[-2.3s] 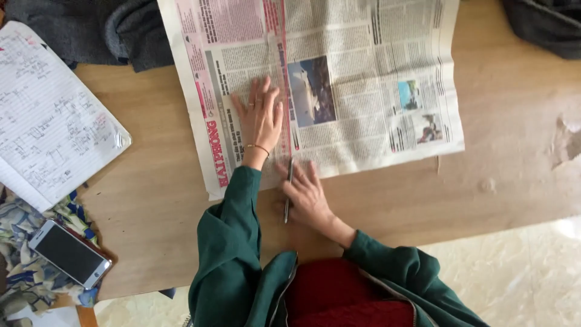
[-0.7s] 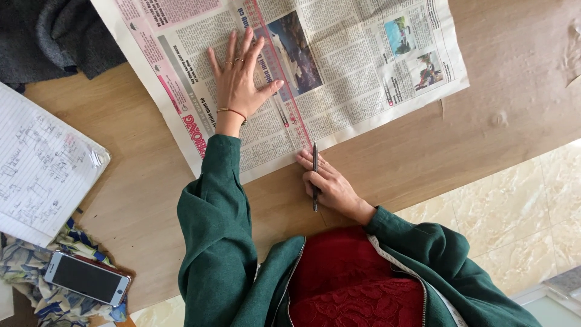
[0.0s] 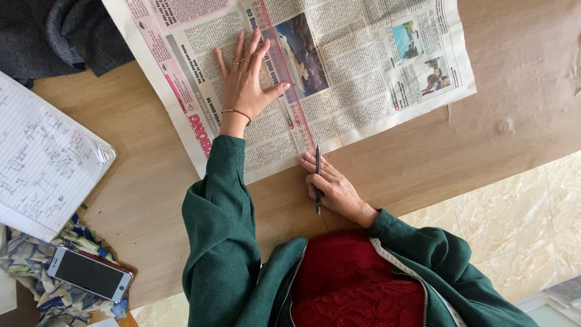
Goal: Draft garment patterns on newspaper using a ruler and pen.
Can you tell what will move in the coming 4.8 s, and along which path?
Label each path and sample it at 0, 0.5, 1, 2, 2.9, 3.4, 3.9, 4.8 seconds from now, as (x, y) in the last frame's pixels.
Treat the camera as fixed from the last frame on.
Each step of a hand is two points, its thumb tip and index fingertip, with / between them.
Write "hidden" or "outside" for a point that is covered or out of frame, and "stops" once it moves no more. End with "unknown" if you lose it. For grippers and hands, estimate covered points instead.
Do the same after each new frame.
newspaper sheet: (286, 29) (286, 29) (286, 29) (286, 29) (286, 29) (258, 49) (354, 84) (324, 90)
clear pink ruler: (285, 86) (287, 86) (286, 88) (283, 106) (276, 100) (319, 112) (355, 121) (332, 121)
black pen: (318, 180) (319, 180) (318, 179) outside (321, 149) (394, 180) (423, 170) (405, 147)
left hand: (289, 84)/(267, 39) (288, 82)/(267, 41) (291, 91)/(265, 41) (285, 109)/(256, 38) (278, 91)/(236, 36) (283, 124)/(251, 90) (173, 66)/(167, 52) unknown
right hand: (309, 183)/(310, 186) (309, 182)/(310, 185) (308, 183)/(310, 186) outside/(266, 13) (302, 161)/(313, 140) (377, 173)/(384, 162) (387, 172)/(412, 150) (378, 152)/(394, 123)

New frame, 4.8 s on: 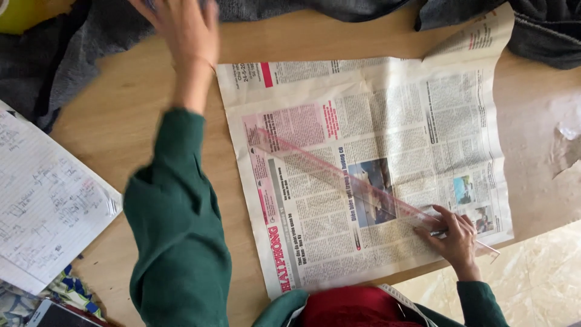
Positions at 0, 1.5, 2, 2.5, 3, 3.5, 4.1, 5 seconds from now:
newspaper sheet: (368, 163) (312, 145) (320, 140) (328, 126) (341, 134) stops
clear pink ruler: (372, 193) (363, 164) (347, 154) (407, 174) (470, 188) (453, 191) (460, 227) (442, 238)
black pen: (445, 232) (416, 205) (429, 225) (455, 232) (514, 252) (488, 246) (492, 309) (480, 306)
right hand: (417, 231)/(435, 207) (393, 206)/(408, 191) (401, 215)/(420, 210) (428, 223)/(444, 207) (480, 241)/(496, 228) (465, 241)/(474, 225) (472, 295)/(485, 275) (451, 304)/(464, 284)

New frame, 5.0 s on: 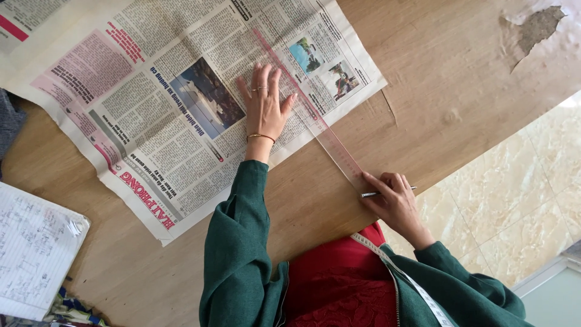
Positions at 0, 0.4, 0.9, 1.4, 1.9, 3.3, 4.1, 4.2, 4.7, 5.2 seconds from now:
clear pink ruler: (325, 138) (323, 140) (322, 140) (321, 142) (320, 144) (318, 141) (370, 174) stops
black pen: (386, 192) (379, 190) (376, 185) (377, 190) (376, 192) (328, 25) (329, 26) (325, 35) stops
left hand: (295, 91)/(278, 67) (288, 87)/(271, 64) (287, 89)/(275, 75) (288, 93)/(278, 84) (288, 94)/(278, 89) (301, 99)/(269, 55) (350, 145)/(317, 103) (348, 144)/(316, 103) (345, 137)/(311, 97) (344, 138)/(311, 97)
right hand: (362, 201)/(365, 176) (354, 204)/(354, 174) (352, 200)/(351, 170) (355, 208)/(355, 176) (355, 209)/(355, 178) (309, 18)/(311, 31) (313, 27)/(314, 40) (309, 36)/(314, 48) stops

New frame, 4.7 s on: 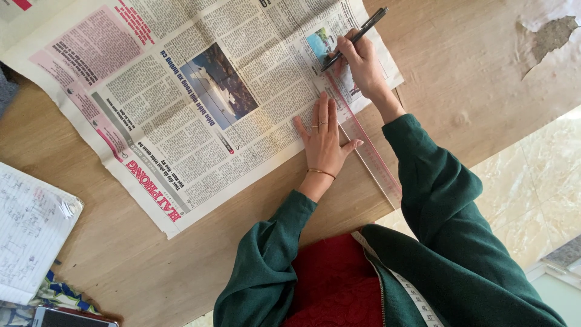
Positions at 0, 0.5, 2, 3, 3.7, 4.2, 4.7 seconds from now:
clear pink ruler: (386, 177) (385, 177) (383, 175) (379, 175) (343, 110) (345, 106) (343, 105)
black pen: (354, 39) (355, 39) (350, 35) (354, 38) (369, 62) stops
left hand: (362, 142)/(331, 99) (360, 142)/(331, 99) (359, 141)/(331, 97) (358, 141)/(330, 96) (321, 79)/(272, 38) (317, 75)/(271, 34) (319, 74)/(270, 34)
right hand: (340, 38)/(341, 50) (341, 37)/(341, 48) (332, 37)/(337, 51) (334, 41)/(334, 47) (357, 55)/(348, 55) stops

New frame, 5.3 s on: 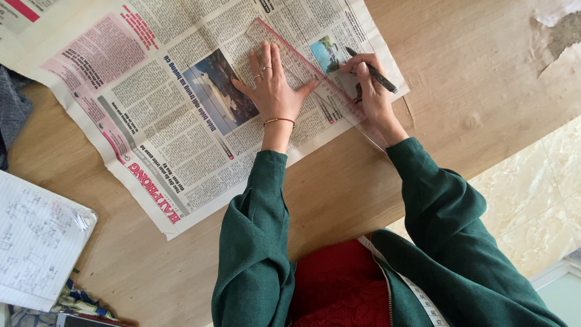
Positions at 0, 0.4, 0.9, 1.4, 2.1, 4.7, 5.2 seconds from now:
clear pink ruler: (345, 114) (345, 114) (346, 114) (339, 109) (340, 108) (323, 196) (323, 196)
black pen: (371, 70) (372, 71) (373, 70) (330, 52) (341, 74) (325, 147) (325, 147)
right hand: (362, 64)/(351, 64) (361, 65)/(350, 64) (362, 65)/(348, 64) (325, 51)/(318, 57) (351, 65)/(346, 60) unknown

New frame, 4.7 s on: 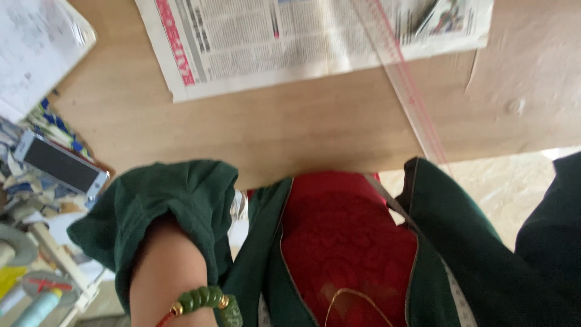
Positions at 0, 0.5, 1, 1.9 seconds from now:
newspaper sheet: (313, 18) (313, 18) (313, 18) outside
clear pink ruler: (399, 77) (399, 77) (399, 77) outside
black pen: (427, 18) (427, 18) (427, 18) outside

